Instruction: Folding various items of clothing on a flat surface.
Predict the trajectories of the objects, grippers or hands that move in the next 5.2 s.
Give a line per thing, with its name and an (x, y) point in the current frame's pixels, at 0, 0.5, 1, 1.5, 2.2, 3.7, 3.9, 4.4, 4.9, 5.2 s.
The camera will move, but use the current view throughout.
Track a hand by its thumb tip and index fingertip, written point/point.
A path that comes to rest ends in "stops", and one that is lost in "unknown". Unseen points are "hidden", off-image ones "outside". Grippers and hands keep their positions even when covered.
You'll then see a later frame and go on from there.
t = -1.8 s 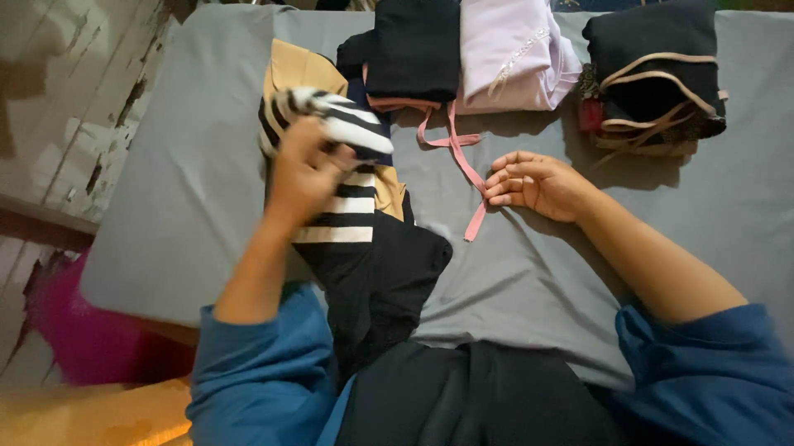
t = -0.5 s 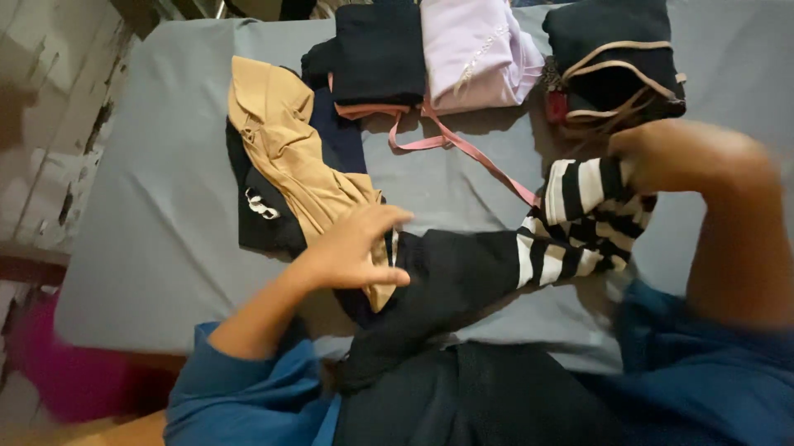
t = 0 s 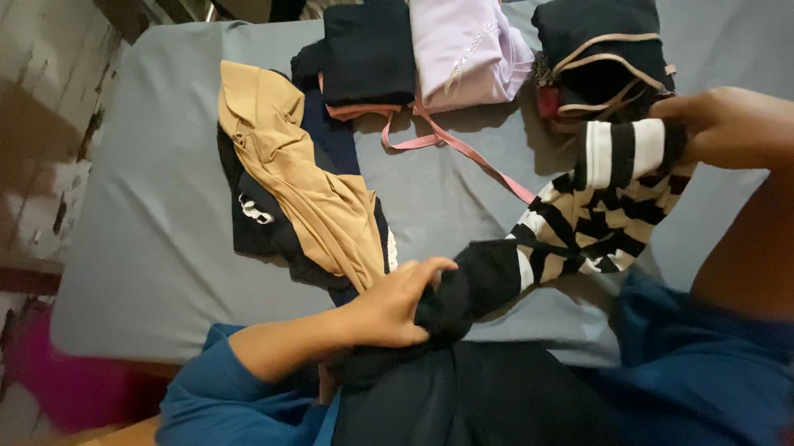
black and white striped garment: (527, 258) (463, 153) (440, 200) (442, 200) (468, 203) stops
left hand: (427, 334)/(453, 271) (299, 198)/(321, 170) (370, 248)/(376, 205) (369, 246)/(365, 204) (334, 178)/(330, 174) (287, 159)/(279, 140) (291, 162)/(273, 155) (287, 158)/(273, 141) (275, 156)/(272, 141) (264, 194)/(282, 179)
right hand: (682, 154)/(654, 128) (688, 150)/(673, 106) (591, 203)/(566, 168) (605, 198)/(592, 171) (716, 117)/(740, 116) (594, 183)/(590, 151) (577, 186)/(582, 158) (591, 163)/(595, 146) (667, 118)/(670, 117) (693, 156)/(688, 155)

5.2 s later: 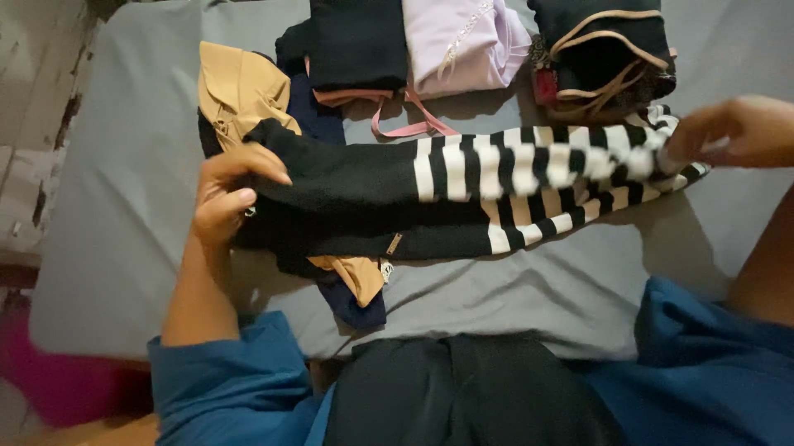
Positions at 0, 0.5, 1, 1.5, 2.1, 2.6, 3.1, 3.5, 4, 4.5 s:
black and white striped garment: (457, 192) (455, 192) (450, 192) (422, 164) (419, 166) (427, 201) (439, 204) stops
left hand: (250, 187)/(269, 171) (287, 145)/(272, 119) (274, 152)/(258, 136) (205, 132)/(179, 118) (358, 235)/(351, 216) (331, 261)/(330, 243) (262, 145)/(255, 137) (240, 140)/(234, 134) (214, 137)/(210, 137) (346, 213)/(349, 174)
right hand: (691, 146)/(686, 144) (632, 113)/(645, 100) (653, 140)/(659, 118) (665, 96)/(687, 88) (627, 191)/(627, 162) (697, 165)/(703, 152) (647, 176)/(666, 164) (700, 112)/(706, 111) (674, 138)/(696, 135) (471, 217)/(451, 173)

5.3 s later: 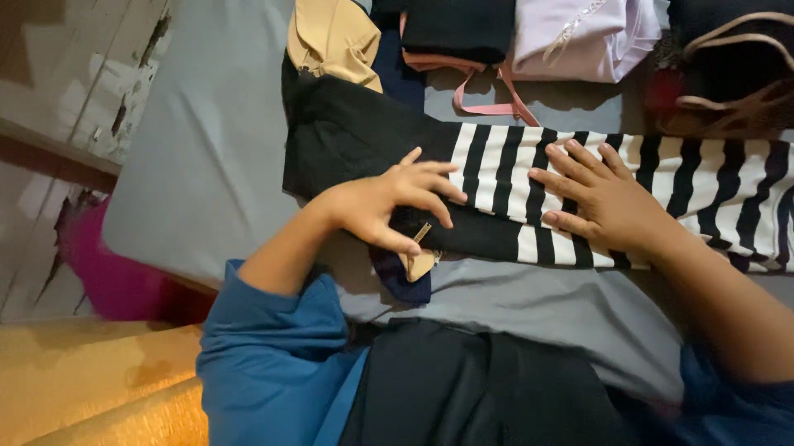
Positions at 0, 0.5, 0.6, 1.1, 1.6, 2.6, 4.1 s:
black and white striped garment: (515, 192) (513, 191) (513, 190) (515, 191) (516, 192) (517, 192) (551, 186)
left hand: (413, 248)/(441, 223) (403, 254)/(427, 224) (405, 254)/(428, 223) (411, 250)/(428, 219) (410, 248)/(425, 219) (324, 88)/(299, 71) (464, 118)/(446, 69)
right hand: (547, 217)/(534, 171) (549, 217)/(533, 171) (548, 218)/(533, 171) (548, 217)/(534, 171) (549, 217)/(534, 171) (548, 217)/(533, 172) (593, 180)/(580, 149)

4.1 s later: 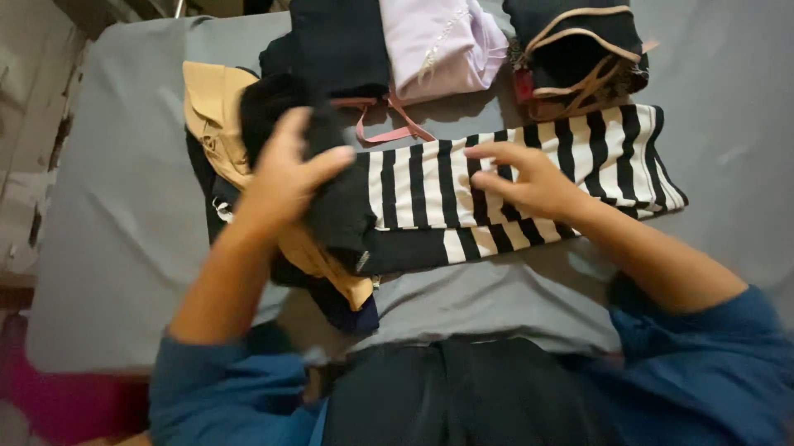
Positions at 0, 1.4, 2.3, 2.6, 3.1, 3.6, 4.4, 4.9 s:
black and white striped garment: (453, 192) (530, 195) (535, 190) stops
left hand: (347, 154)/(326, 114) (424, 146)/(428, 132) (412, 150)/(411, 146) (460, 185)/(457, 140) (465, 214)/(462, 156) (465, 214)/(465, 153) (467, 239)/(478, 195) (466, 240)/(473, 197)
right hand: (481, 178)/(467, 154) (578, 135)/(582, 115) (553, 126)/(557, 122) (497, 167)/(506, 134) (472, 198)/(466, 146) (472, 198)/(471, 147) (464, 236)/(439, 183) (463, 229)/(440, 178)

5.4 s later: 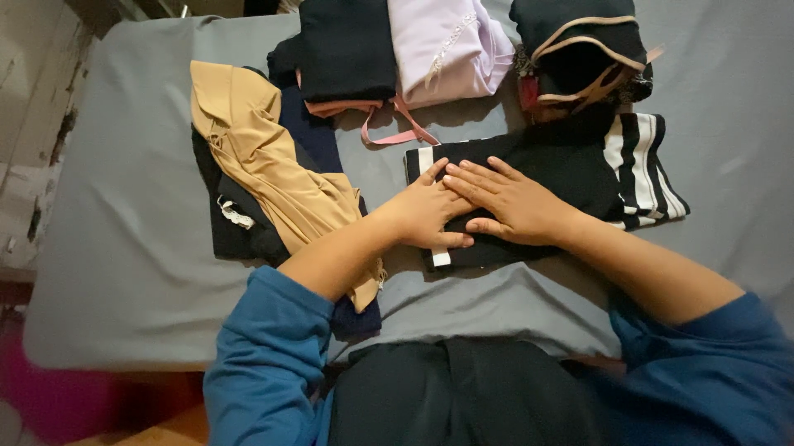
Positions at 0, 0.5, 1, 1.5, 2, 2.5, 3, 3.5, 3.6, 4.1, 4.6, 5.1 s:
black and white striped garment: (538, 193) (538, 194) (544, 195) (546, 195) (488, 191) (449, 204) (465, 197) stops
left hand: (468, 244)/(481, 199) (468, 244)/(489, 198) (437, 182)/(425, 138) (449, 197)/(431, 151) (403, 169)/(420, 126) (436, 175)/(450, 134) (452, 199)/(458, 144) (466, 239)/(465, 162) stops
right hand: (468, 230)/(448, 179) (479, 207)/(467, 159) (498, 178)/(512, 129) (502, 182)/(519, 136) (496, 192)/(500, 149) (496, 190)/(474, 170) (500, 205)/(495, 163) (472, 202)/(475, 148) (469, 206)/(473, 150) (470, 204)/(486, 141) (482, 193)/(494, 140) (459, 251)/(435, 202)

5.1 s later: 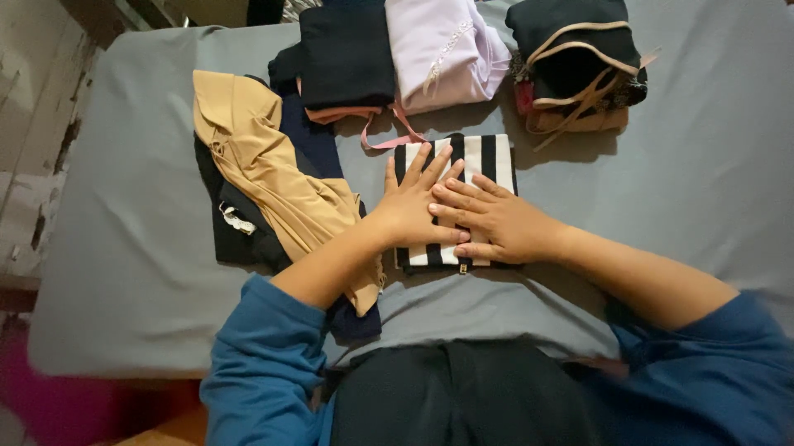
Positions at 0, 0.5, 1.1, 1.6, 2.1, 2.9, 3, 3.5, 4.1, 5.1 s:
black and white striped garment: (457, 202) (456, 202) (457, 202) (456, 202) (457, 203) (458, 203) (458, 202) (456, 203) (456, 201) (382, 140)
left hand: (464, 242)/(460, 163) (464, 241)/(460, 164) (464, 241)/(460, 164) (464, 241)/(454, 163) (465, 236)/(458, 162) (464, 218)/(459, 162) (464, 218)/(459, 162) (463, 220)/(459, 161) (404, 177)/(383, 159) (358, 141)/(319, 70)
right hand: (457, 253)/(433, 206) (456, 253)/(432, 206) (456, 251)/(434, 201) (461, 250)/(458, 166) (464, 245)/(466, 159) (472, 221)/(494, 137) (474, 209)/(494, 137) (468, 215)/(461, 165) (470, 210)/(476, 151) (498, 166)/(505, 125)

